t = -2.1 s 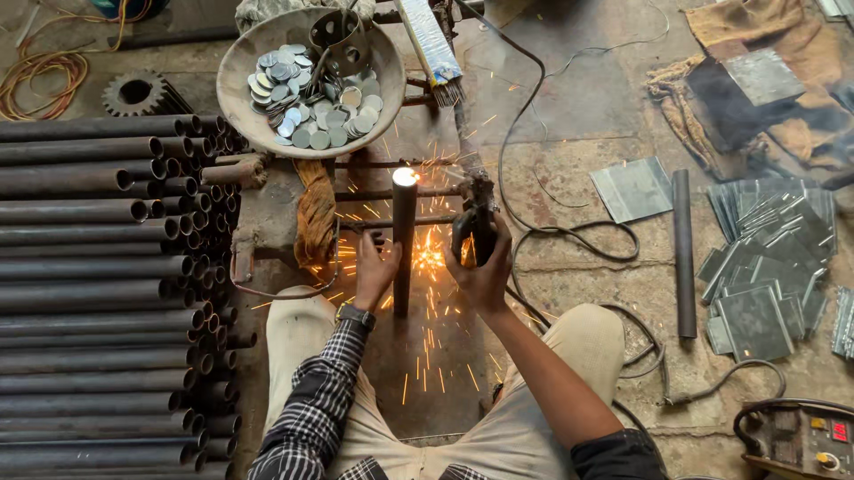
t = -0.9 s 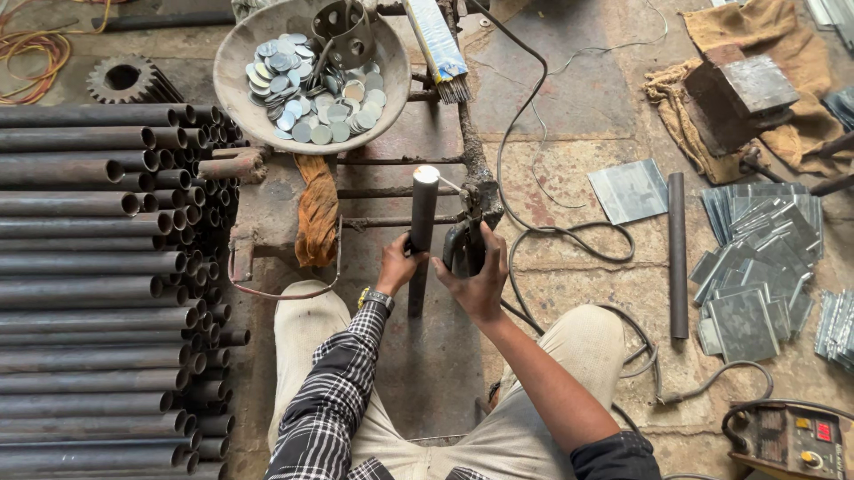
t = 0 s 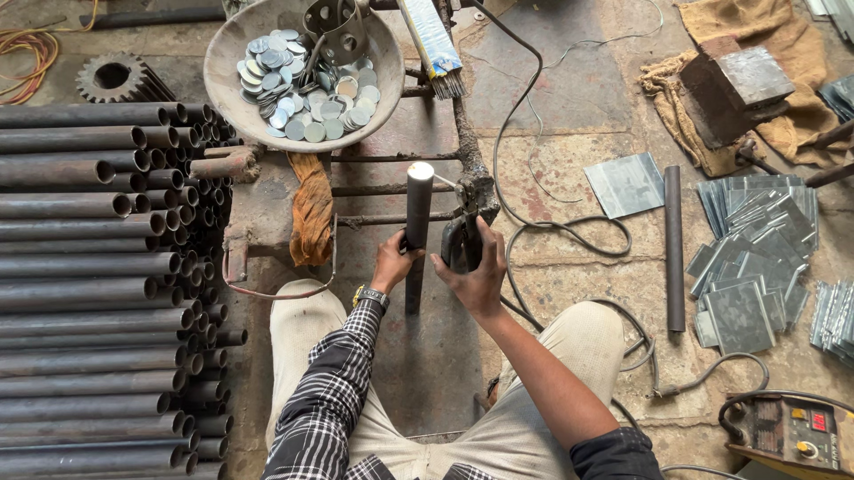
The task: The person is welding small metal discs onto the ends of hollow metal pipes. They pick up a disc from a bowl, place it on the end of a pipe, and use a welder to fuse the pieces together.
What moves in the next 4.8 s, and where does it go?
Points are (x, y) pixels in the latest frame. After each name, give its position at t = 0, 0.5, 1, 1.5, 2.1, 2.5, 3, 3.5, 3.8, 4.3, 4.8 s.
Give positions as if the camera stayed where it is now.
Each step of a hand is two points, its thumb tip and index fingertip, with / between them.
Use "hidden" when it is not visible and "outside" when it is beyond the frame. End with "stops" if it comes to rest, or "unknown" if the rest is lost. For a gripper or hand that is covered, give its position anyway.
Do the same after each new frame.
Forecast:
black welding electrode holder: (464, 232) (465, 232) (466, 230) (468, 232) (465, 228) (476, 228) (618, 231) (834, 336) outside (824, 340) (801, 284)
dark metal pipe: (415, 240) (415, 239) (416, 240) (415, 241) (415, 240) (418, 240) (417, 241) (417, 220) (502, 198) (615, 244) (636, 263)
left hand: (423, 250)/(415, 236) (423, 250)/(415, 237) (422, 250)/(415, 234) (422, 250)/(414, 236) (423, 250)/(414, 229) (424, 250)/(416, 231) (426, 253)/(415, 237) (445, 254)/(434, 241) (545, 236)/(536, 225) (622, 251)/(615, 234) (479, 282)/(481, 269)
right hand: (432, 257)/(478, 219) (434, 256)/(478, 219) (435, 256)/(480, 216) (440, 254)/(487, 215) (437, 256)/(481, 216) (450, 252)/(497, 218) (573, 239)/(639, 229) (804, 308)/outside (827, 331)/outside (803, 313)/(851, 354) (757, 263)/(820, 293)

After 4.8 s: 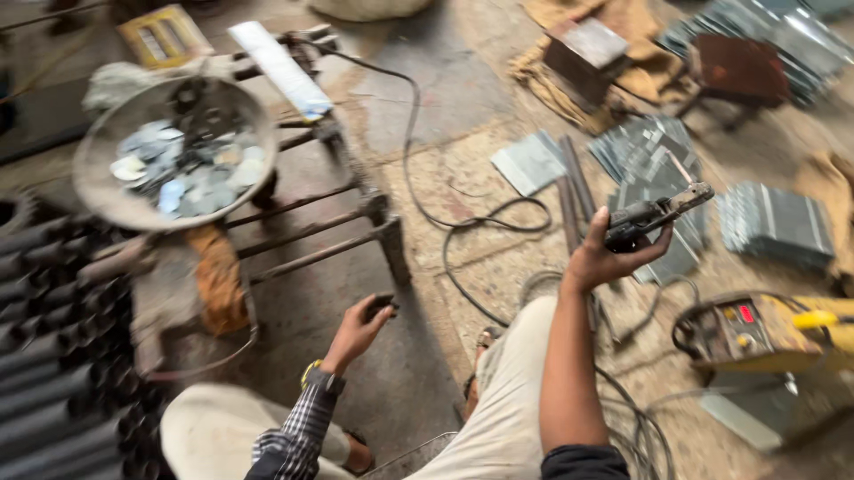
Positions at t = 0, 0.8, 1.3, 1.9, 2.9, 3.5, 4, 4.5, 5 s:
black welding electrode holder: (647, 219) (310, 302) (297, 302) (286, 292) (329, 247) (366, 247) (337, 256) (333, 250) (333, 244)
dark metal pipe: hidden hidden outside outside outside (235, 295) (288, 295) (287, 290) (248, 300)
left hand: (391, 305)/(392, 292) (140, 386)/(130, 384) (68, 427)/(47, 475) (64, 463)/(82, 463) outside (307, 312)/(274, 295) (331, 304)/(305, 295) (333, 305)/(307, 296) (305, 299)/(269, 305)
right hand: (605, 211)/(667, 221) (296, 332)/(312, 280) (287, 336)/(300, 283) (277, 320)/(289, 269) (317, 271)/(337, 227) (349, 273)/(373, 230) (324, 282)/(345, 235) (318, 277)/(340, 228) (320, 271)/(342, 222)

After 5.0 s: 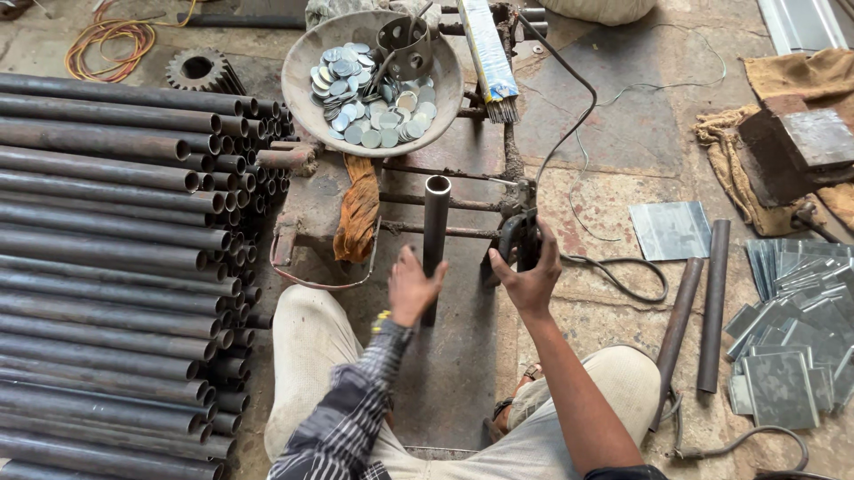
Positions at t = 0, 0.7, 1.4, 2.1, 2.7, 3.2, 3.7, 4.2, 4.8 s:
black welding electrode holder: (519, 235) (522, 232) (516, 232) (512, 238) (506, 236) (502, 234) (496, 235) (491, 235) (488, 235)
small silver metal disc: hidden (347, 115) (411, 177) (433, 181) (439, 181) stops
left hand: (445, 266)/(410, 256) (373, 135)/(363, 122) (400, 171)/(406, 166) (434, 192)/(428, 175) (439, 192)/(435, 178) stops
right hand: (493, 253)/(538, 218) (495, 249)/(540, 217) (487, 250)/(531, 215) (484, 256)/(527, 219) (478, 256)/(521, 218) (473, 257)/(516, 219) (467, 256)/(508, 218) stops

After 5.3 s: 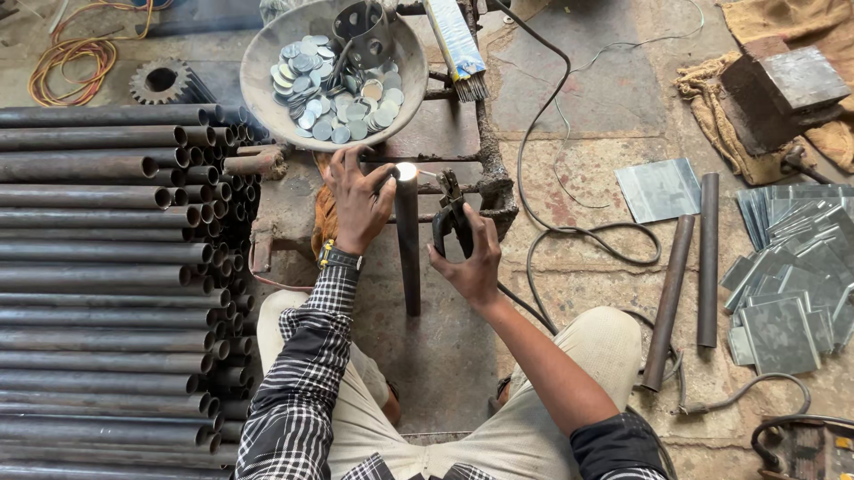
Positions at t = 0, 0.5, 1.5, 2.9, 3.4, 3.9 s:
black welding electrode holder: (452, 221) (449, 220) (468, 222) (457, 228) (484, 229) (616, 219)
dark metal pipe: (408, 243) (408, 243) (407, 245) (429, 247) (425, 241) (424, 236)
left hand: (394, 183)/(391, 169) (392, 189)/(385, 168) (408, 244)/(386, 234) (432, 250)/(416, 232) (434, 249)/(424, 232) (435, 254)/(418, 240)
right hand: (428, 246)/(465, 206) (428, 248)/(462, 205) (438, 243)/(482, 207) (431, 250)/(469, 211) (446, 247)/(499, 212) (574, 223)/(644, 211)

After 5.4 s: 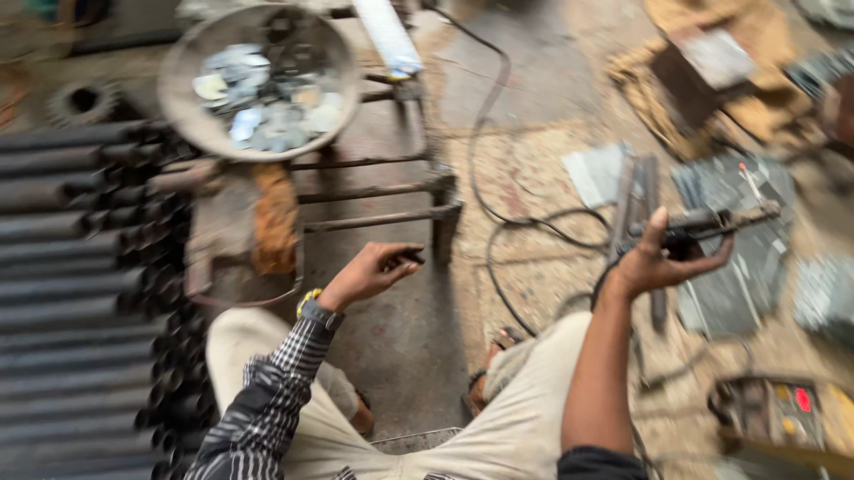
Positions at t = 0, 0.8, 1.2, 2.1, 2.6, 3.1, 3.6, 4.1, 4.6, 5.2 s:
black welding electrode holder: (701, 227) (584, 189) (558, 199) (550, 186) (574, 178) (592, 188) (569, 189) (549, 186) (554, 184) (546, 176)
dark metal pipe: hidden hidden (1, 357) outside (63, 198) (377, 189) (382, 237) (394, 238) (399, 234) (387, 233)
left hand: (413, 265)/(420, 244) (134, 234)/(131, 237) (72, 309)/(75, 339) (43, 320)/(54, 319) (76, 176)/(76, 169) (393, 241)/(378, 222) (404, 260)/(373, 233) (407, 259)/(386, 238) (409, 261)/(384, 239) (313, 143)/(307, 155)
right hand: (661, 210)/(732, 233) (562, 195)/(618, 184) (548, 187)/(562, 186) (532, 184)/(568, 174) (540, 195)/(594, 175) (554, 198)/(610, 186) (534, 199)/(588, 182) (517, 200)/(569, 177) (522, 200)/(573, 176) (513, 187)/(566, 166)

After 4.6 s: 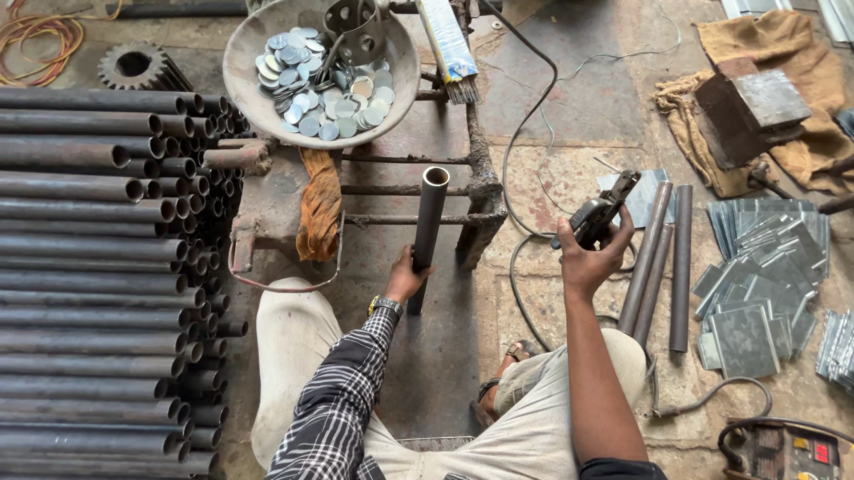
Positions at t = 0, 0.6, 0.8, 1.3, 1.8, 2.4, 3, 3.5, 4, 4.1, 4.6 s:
black welding electrode holder: (599, 213) (591, 204) (593, 201) (556, 202) (508, 206) (496, 216) (496, 219) (493, 219) (492, 219) stops
small silver metal disc: hidden hidden hidden (301, 112) (417, 161) (433, 173) (428, 171) (432, 166) stops
left hand: (431, 269)/(409, 244) (363, 142)/(355, 152) (343, 122)/(324, 117) (324, 124)/(320, 122) (420, 163)/(425, 158) (433, 187)/(425, 173) (427, 184)/(419, 174) (434, 177)/(427, 156) (433, 177)/(425, 167) stops
right hand: (564, 225)/(619, 208) (557, 211)/(613, 197) (557, 208)/(613, 193) (523, 213)/(575, 190) (478, 222)/(524, 192) (463, 236)/(510, 198) (464, 238)/(512, 201) (463, 239)/(510, 201) (461, 240)/(507, 202) (459, 240)/(506, 201) (455, 242)/(500, 202)

